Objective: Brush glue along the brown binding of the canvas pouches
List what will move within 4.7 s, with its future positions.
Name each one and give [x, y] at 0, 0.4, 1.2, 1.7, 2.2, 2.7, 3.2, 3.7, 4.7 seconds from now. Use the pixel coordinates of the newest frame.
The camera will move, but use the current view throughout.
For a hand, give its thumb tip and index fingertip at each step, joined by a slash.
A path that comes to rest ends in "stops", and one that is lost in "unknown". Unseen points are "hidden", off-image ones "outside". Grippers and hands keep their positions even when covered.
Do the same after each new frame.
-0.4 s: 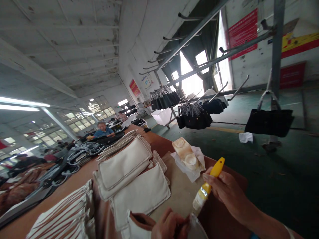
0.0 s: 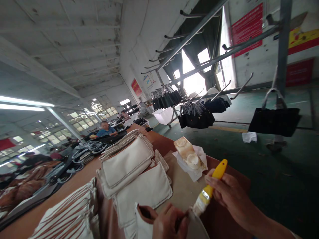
yellow-handled glue brush: [209, 189] [223, 170] [214, 179] [214, 183] [211, 185] [212, 186] [213, 187] [214, 188] [214, 193]
canvas pouch with brown binding: [170, 229] [182, 227] [199, 224] [200, 226] [200, 227] [200, 227] [201, 228] stops
right hand: [207, 178]/[208, 185] [224, 160]/[223, 166] [213, 170]/[215, 175] [213, 173]/[214, 178] [212, 175]/[212, 179] [212, 176]/[212, 180] [213, 178]/[214, 183] [213, 179]/[215, 186] [212, 182]/[215, 190]

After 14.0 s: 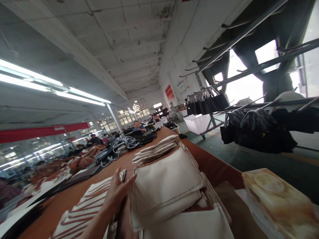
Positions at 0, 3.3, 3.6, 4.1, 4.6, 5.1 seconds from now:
left hand: [132, 175]/[125, 166] outside outside outside outside outside

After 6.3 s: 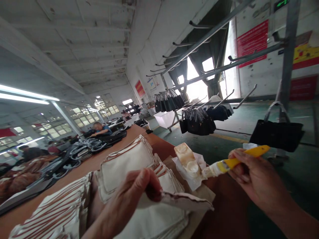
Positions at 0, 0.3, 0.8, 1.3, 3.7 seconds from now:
yellow-handled glue brush: [232, 162] [226, 159] [197, 164] [201, 164] hidden
canvas pouch with brown binding: [164, 206] [154, 210] [151, 211] [156, 205] hidden
left hand: [150, 173]/[160, 196] [136, 197]/[135, 227] [142, 201]/[141, 199] [152, 185]/[155, 182] [141, 193]/[142, 190]
right hand: [236, 153]/[233, 160] [226, 154]/[222, 158] [194, 164]/[194, 166] [196, 164]/[196, 167] unknown

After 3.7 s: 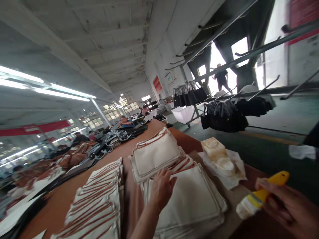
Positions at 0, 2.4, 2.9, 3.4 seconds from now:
yellow-handled glue brush: hidden [315, 200] outside outside
canvas pouch with brown binding: [184, 198] hidden outside outside

